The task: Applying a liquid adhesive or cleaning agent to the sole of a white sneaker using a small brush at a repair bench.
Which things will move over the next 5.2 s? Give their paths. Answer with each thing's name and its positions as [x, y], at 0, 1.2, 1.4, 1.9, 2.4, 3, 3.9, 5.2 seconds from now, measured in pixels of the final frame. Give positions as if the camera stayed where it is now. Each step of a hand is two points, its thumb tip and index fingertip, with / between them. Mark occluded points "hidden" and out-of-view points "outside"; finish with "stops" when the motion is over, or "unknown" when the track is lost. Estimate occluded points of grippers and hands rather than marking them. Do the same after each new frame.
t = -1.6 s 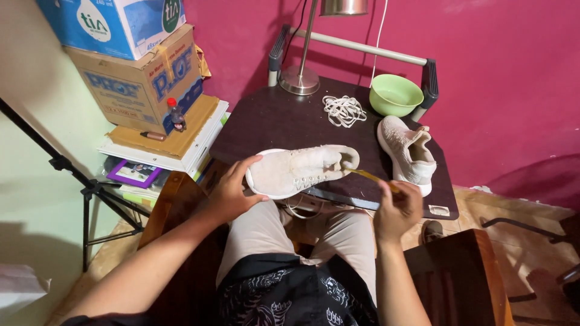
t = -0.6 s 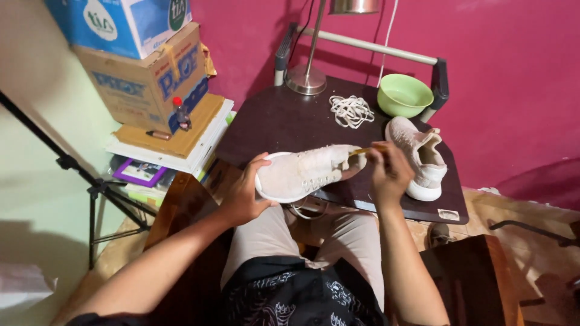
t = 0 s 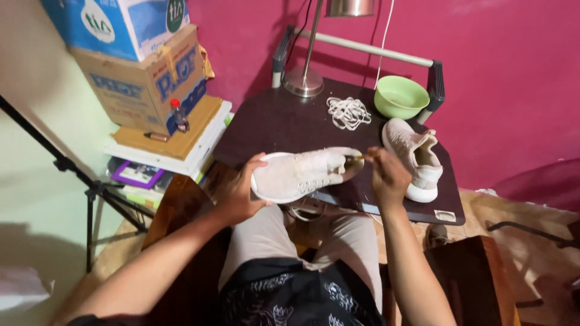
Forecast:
yellow toothbrush: [364, 157] [376, 175] [376, 175] [367, 170] [363, 168] [360, 165] [373, 172] [347, 188]
left hand: [269, 205]/[265, 164] [267, 206]/[269, 174] [265, 204]/[277, 169] [257, 194]/[267, 157] [256, 194]/[266, 158] [258, 195]/[266, 158] [261, 200]/[266, 162] [261, 200]/[267, 162]
right hand: [373, 152]/[377, 150] [386, 173]/[388, 172] [387, 174]/[392, 174] [377, 171]/[379, 171] [372, 171]/[375, 172] [366, 167]/[366, 167] [379, 174]/[389, 178] [348, 195]/[357, 192]

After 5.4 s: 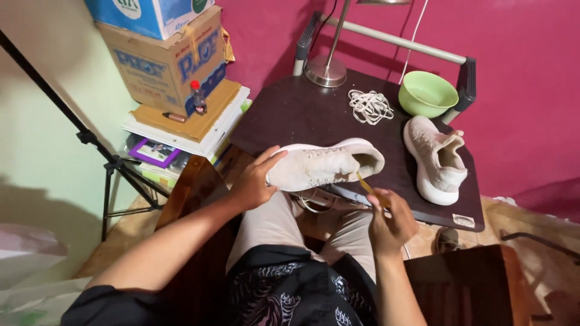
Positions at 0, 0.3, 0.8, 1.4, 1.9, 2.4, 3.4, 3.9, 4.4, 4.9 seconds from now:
white sneaker: [324, 165] [324, 164] [321, 161] [322, 167] [333, 160] [355, 159] [367, 162] [372, 167] [336, 172] [333, 173]
yellow toothbrush: [368, 188] [371, 185] [363, 177] [321, 195] [336, 187] [360, 194] [421, 157] [424, 162] [409, 160] [366, 191]
left hand: [277, 189]/[286, 152] [278, 191]/[283, 152] [289, 196]/[296, 163] [300, 198]/[290, 159] [310, 191]/[300, 156] [314, 196]/[328, 186] [369, 243]/[392, 237] [375, 148]/[364, 139] [344, 166]/[335, 154] [348, 180]/[339, 172]
right hand: [368, 191]/[378, 188] [369, 189]/[379, 186] [364, 207]/[369, 203] [345, 221]/[342, 203] [365, 202]/[355, 196] [391, 217]/[376, 204] [440, 195]/[433, 170] [436, 191]/[433, 171] [420, 184]/[417, 163] [380, 213]/[376, 198]

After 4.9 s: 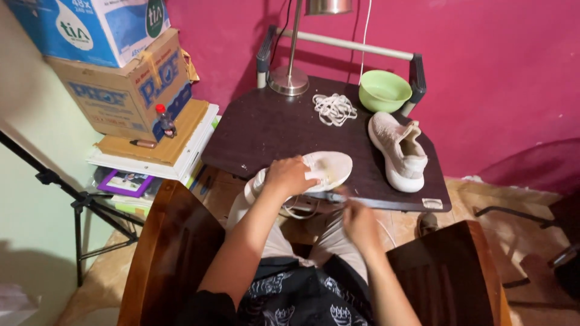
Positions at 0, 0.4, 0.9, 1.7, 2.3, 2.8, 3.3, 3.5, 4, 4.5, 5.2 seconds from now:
white sneaker: [303, 176] [302, 175] [300, 180] [300, 179] [306, 164] [305, 164] [306, 165] [307, 164] [306, 165] [306, 165] [307, 176]
yellow toothbrush: [337, 188] [348, 176] [345, 184] [390, 190] [383, 191] [363, 193] [358, 196] [358, 196] [364, 198] [368, 198] [368, 195]
left hand: [318, 181]/[309, 174] [320, 191]/[310, 177] [318, 200]/[307, 180] [322, 195]/[308, 162] [319, 164]/[293, 133] [321, 166]/[296, 136] [322, 168]/[296, 136] [322, 168]/[296, 136] [321, 167]/[296, 134] [320, 167]/[295, 133] [321, 188]/[311, 145]
right hand: [352, 207]/[347, 194] [356, 206]/[349, 193] [359, 215]/[352, 197] [390, 213]/[397, 196] [384, 215]/[391, 198] [365, 217]/[369, 201] [360, 219]/[364, 202] [360, 221]/[364, 204] [364, 223]/[369, 206] [368, 223]/[374, 208] [369, 219]/[373, 204]

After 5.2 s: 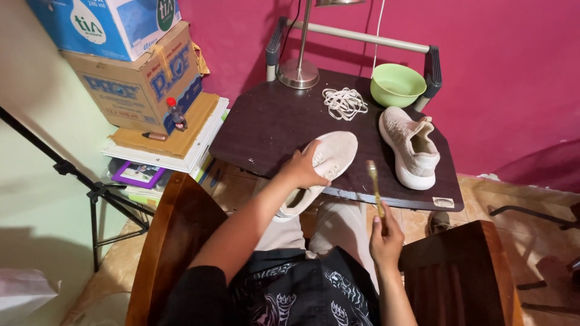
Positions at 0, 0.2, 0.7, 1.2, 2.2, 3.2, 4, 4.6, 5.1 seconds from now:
white sneaker: [314, 172] [305, 180] [294, 191] [294, 190] [296, 182] [300, 179] [301, 177] [302, 182] [303, 182]
yellow toothbrush: [377, 192] [345, 181] [348, 193] [335, 178] [335, 184] [348, 170] [327, 194] [331, 201] [335, 193]
left hand: [329, 185]/[320, 141] [318, 194]/[313, 149] [311, 200]/[302, 157] [283, 212]/[304, 166] [302, 166]/[301, 168] [301, 193]/[309, 183] [294, 200]/[306, 175] [293, 201]/[306, 180] [293, 202]/[307, 181]
right hand: [377, 217]/[381, 202] [362, 210]/[356, 193] [350, 212]/[338, 193] [352, 206]/[342, 190] [342, 217]/[339, 198] [366, 199]/[356, 191] [352, 207]/[341, 196] [348, 213]/[341, 198] [346, 214]/[340, 200]

